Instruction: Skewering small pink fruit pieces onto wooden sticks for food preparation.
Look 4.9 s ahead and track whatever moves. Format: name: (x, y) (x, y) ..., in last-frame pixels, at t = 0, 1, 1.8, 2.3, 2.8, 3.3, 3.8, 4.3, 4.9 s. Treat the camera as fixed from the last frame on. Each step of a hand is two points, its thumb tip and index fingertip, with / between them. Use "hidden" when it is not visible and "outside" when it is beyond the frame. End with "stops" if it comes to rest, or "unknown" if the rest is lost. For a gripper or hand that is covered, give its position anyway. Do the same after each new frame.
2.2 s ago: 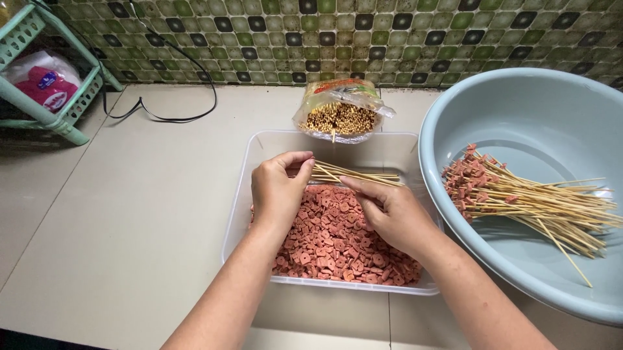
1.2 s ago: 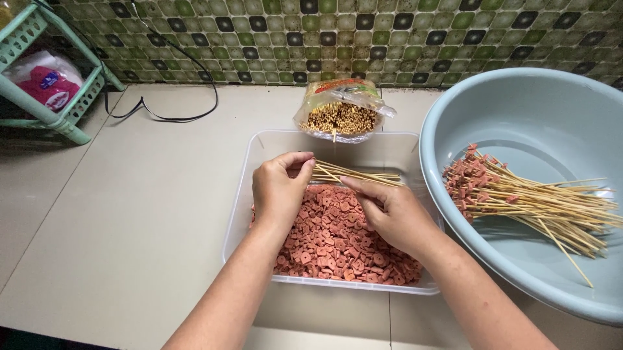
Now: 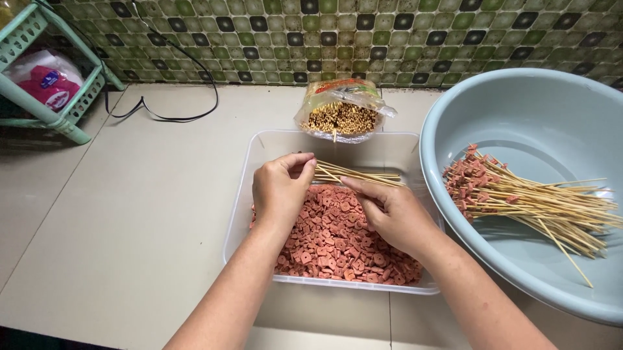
left hand: (309, 166)/(311, 158) (311, 166)/(313, 160) (308, 165)/(309, 159) (333, 179)/(332, 173) (314, 173)/(319, 176) (305, 155)/(310, 159) (338, 129)/(333, 123) (336, 141)/(336, 139) (400, 181)/(403, 182)
right hand: (365, 200)/(346, 183) (366, 201)/(347, 183) (365, 200)/(353, 181) (367, 203)/(348, 189) (375, 199)/(353, 189) (372, 201)/(355, 192) (372, 203)/(354, 195) (371, 203)/(355, 196) (382, 188)/(366, 174)

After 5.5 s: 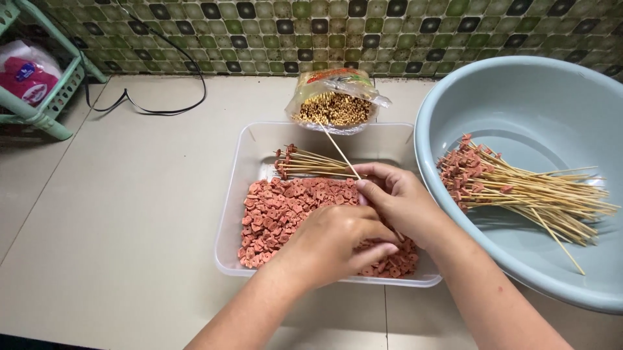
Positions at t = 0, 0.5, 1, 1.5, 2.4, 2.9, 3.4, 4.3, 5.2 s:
wooden skewer: (357, 175) (360, 170) (361, 171) (359, 170) (330, 173) (326, 178) (328, 180) (332, 176) hidden
small pink fruit slice: hidden hidden hidden hidden (306, 166) (286, 153) (290, 155) (297, 154) hidden
left hand: (386, 248)/(390, 241) (336, 268)/(338, 246) (344, 233)/(343, 248) (345, 247)/(353, 238) (306, 168)/(302, 154) (284, 157)/(278, 145) (286, 160)/(285, 148) (295, 163)/(295, 150) (293, 150)/(299, 161)
right hand: (361, 186)/(349, 174) (368, 181)/(352, 169) (367, 179)/(352, 168) (366, 181)/(351, 170) (359, 193)/(335, 173) (358, 200)/(336, 182) (359, 202)/(339, 185) (361, 198)/(339, 179) (360, 188)/(344, 160)

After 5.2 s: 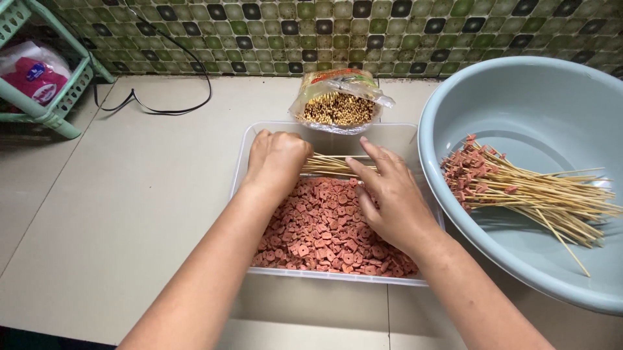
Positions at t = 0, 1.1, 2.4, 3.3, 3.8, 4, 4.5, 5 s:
left hand: (297, 150)/(303, 161) (296, 108)/(296, 111) (334, 117)/(334, 122) (366, 117)/(365, 119) (396, 248)/(398, 239) (399, 257)/(399, 253) (355, 273)/(344, 248) (350, 245)/(346, 243)
right hand: (364, 189)/(348, 160) (364, 191)/(346, 173) (365, 192)/(346, 179) (364, 194)/(348, 183) (377, 163)/(364, 146) (368, 178)/(357, 158) (374, 175)/(360, 163) (373, 177)/(359, 164)

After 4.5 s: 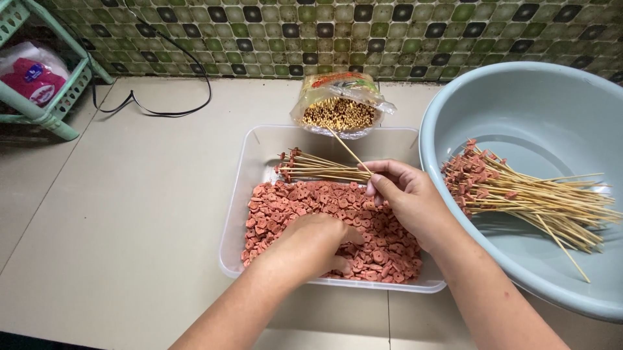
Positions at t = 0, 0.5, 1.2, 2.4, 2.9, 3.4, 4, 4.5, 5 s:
wooden skewer: (369, 172) (368, 172) (366, 171) (343, 175) (340, 177) (338, 178) (340, 180) (344, 184) hidden
small pink fruit slice: hidden hidden (366, 260) (307, 153) (300, 149) (304, 153) (307, 157) (302, 157) hidden
left hand: (355, 276)/(344, 251) (350, 248)/(346, 245) (359, 266)/(361, 259) (309, 156)/(306, 147) (302, 152)/(293, 141) (303, 157)/(300, 150) (305, 163)/(307, 159) (298, 163)/(303, 162) (289, 163)/(285, 148)
right hand: (374, 178)/(360, 165) (373, 179)/(359, 166) (373, 179)/(359, 166) (364, 193)/(344, 175) (368, 197)/(347, 177) (368, 201)/(348, 182) (368, 200)/(345, 181) (364, 198)/(346, 175) (376, 201)/(367, 176)

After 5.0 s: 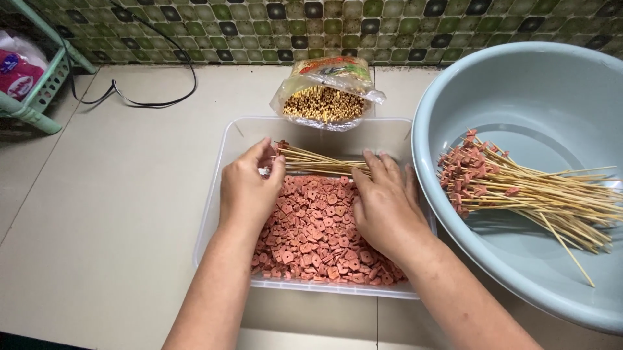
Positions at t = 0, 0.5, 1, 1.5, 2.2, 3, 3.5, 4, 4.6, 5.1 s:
wooden skewer: hidden hidden hidden (354, 157) (351, 176) (351, 175) (352, 173) (319, 176) (314, 180) (319, 182)
small pink fruit slice: hidden hidden hidden hidden hidden hidden (337, 198) (281, 155) (267, 152) (279, 156)
left hand: (273, 161)/(269, 144) (316, 124)/(312, 109) (320, 118)/(316, 116) (353, 151)/(355, 150) (337, 271)/(344, 239) (343, 257)/(339, 251) (334, 202)/(332, 201) (281, 161)/(281, 152) (266, 157)/(256, 142) (277, 165)/(278, 158)
right hand: (366, 202)/(357, 174) (360, 204)/(352, 180) (356, 203)/(346, 182) (361, 184)/(344, 168) (356, 186)/(342, 177) (356, 189)/(343, 178) (360, 183)/(340, 172) (352, 203)/(326, 176) (352, 211)/(321, 183) (354, 206)/(328, 184)

